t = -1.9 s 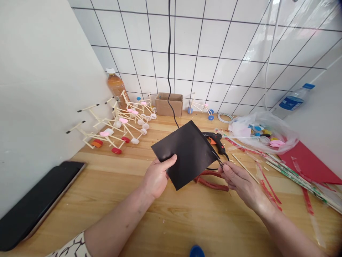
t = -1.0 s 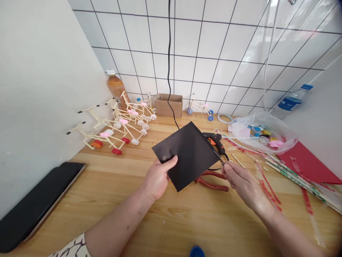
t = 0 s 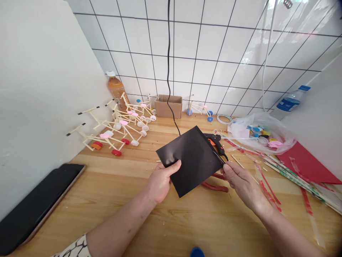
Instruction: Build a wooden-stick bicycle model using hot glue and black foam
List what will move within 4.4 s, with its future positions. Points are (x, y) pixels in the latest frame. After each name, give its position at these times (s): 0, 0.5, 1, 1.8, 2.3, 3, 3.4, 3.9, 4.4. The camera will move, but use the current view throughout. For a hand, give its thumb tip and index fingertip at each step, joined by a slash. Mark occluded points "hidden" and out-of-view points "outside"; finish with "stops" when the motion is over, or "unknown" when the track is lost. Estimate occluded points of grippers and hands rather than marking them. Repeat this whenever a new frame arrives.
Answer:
black foam sheet: (190, 161) (191, 163) (193, 164) (195, 166) (195, 166) (194, 167) (194, 166) (198, 172) (199, 173)
left hand: (183, 160)/(183, 156) (185, 163)/(186, 159) (187, 165)/(188, 161) (189, 167)/(191, 164) (190, 167)/(191, 164) (189, 167)/(191, 163) (188, 166)/(190, 162) (192, 170)/(194, 166) (193, 171)/(194, 166)
right hand: (222, 165)/(218, 174) (222, 164)/(225, 178) (224, 164)/(227, 178) (224, 163)/(230, 178) (224, 164)/(230, 178) (224, 164)/(228, 177) (225, 164)/(228, 177) (224, 165)/(223, 176) (224, 164)/(222, 174)

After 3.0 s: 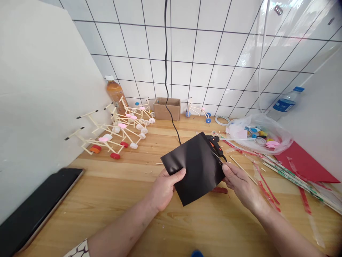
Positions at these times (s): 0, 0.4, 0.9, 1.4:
black foam sheet: (193, 168) (192, 168) (197, 174) (198, 174)
right hand: (222, 165)/(227, 178) (223, 165)/(227, 178) (222, 166)/(222, 177) (222, 165)/(220, 175)

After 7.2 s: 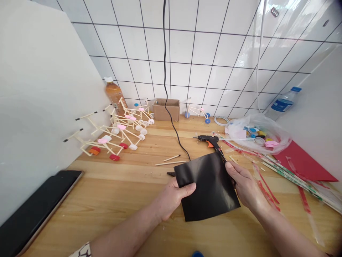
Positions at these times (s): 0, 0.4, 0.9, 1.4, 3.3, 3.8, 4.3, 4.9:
black foam sheet: (207, 187) (207, 187) (208, 189) (200, 177) (212, 161) hidden hidden (297, 161)
metal thread snips: (224, 160) (225, 160) (226, 160) (241, 157) (241, 221) stops
narrow black foam strip: hidden hidden hidden (239, 148) (233, 207) stops
left hand: (198, 185)/(202, 179) (198, 186)/(202, 180) (199, 186)/(202, 177) (190, 173)/(193, 168) (192, 175)/(197, 183) (192, 176)/(199, 181) (192, 176)/(197, 181) (191, 174)/(196, 179)
right hand: (226, 163)/(217, 171) (226, 164)/(217, 172) (226, 163)/(223, 172) (241, 154)/(235, 161) (222, 179)/(235, 192) unknown

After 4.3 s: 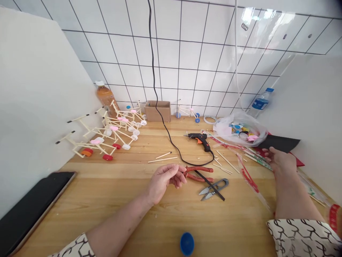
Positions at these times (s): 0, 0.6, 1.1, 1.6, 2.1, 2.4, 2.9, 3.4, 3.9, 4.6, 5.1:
metal thread snips: (214, 188) (214, 188) (214, 188) (214, 188) (214, 188) (214, 188) (214, 188) (207, 192) (209, 189) (196, 183) (188, 184)
narrow black foam strip: (211, 186) (211, 186) (200, 178) (212, 178) (194, 198) (174, 203) (184, 186) (175, 179) (175, 177) (175, 175) (174, 174)
left hand: (179, 166)/(185, 171) (178, 164)/(184, 169) (179, 165)/(184, 171) (182, 169)/(185, 172) (190, 183)/(191, 180) (189, 183)/(185, 183) (190, 188)/(187, 187) (184, 176)/(181, 177) (183, 176)/(180, 176) (182, 173)/(180, 175) (181, 173)/(180, 174)

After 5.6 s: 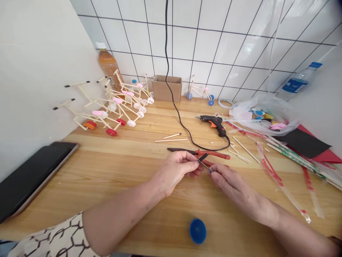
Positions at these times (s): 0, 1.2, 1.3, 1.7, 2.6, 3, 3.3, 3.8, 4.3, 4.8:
metal thread snips: (207, 168) (207, 170) (207, 170) (207, 170) (218, 164) (224, 156) (214, 162) (208, 166) (208, 166) (215, 161)
narrow black foam strip: (201, 159) (202, 161) (203, 161) (199, 166) (207, 173) (204, 159) (197, 148) (204, 157) (205, 159) (204, 166)
left hand: (201, 164)/(198, 163) (204, 167)/(199, 166) (204, 167)/(199, 166) (203, 168)/(198, 167) (206, 176)/(205, 173) (202, 163)/(199, 166) (197, 154)/(195, 157) (203, 162)/(200, 163) (206, 164)/(203, 165) (209, 167)/(204, 168)
right hand: (212, 174)/(206, 178) (211, 175)/(207, 182) (211, 175)/(207, 181) (210, 173)/(208, 182) (210, 169)/(209, 173) (226, 157)/(215, 164) (216, 163)/(210, 171) (211, 170)/(207, 178) (211, 170)/(207, 178) (213, 169)/(209, 174)

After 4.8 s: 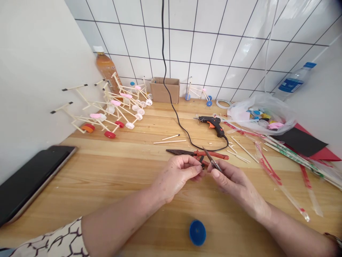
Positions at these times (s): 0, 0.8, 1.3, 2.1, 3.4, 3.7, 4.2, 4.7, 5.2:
metal thread snips: (213, 161) (223, 158) (217, 161) (208, 165) (221, 160) (214, 158) (207, 167) stops
narrow black foam strip: (203, 167) (207, 170) (198, 150) (205, 160) (207, 171) (199, 153) (204, 158) (205, 160) (201, 166)
left hand: (207, 167)/(202, 169) (204, 175)/(203, 177) (198, 157)/(197, 160) (204, 166)/(202, 167) (207, 174)/(203, 176) (200, 159)/(199, 161) (204, 164)/(203, 166) stops
right hand: (211, 170)/(207, 175) (214, 165)/(219, 172) unknown

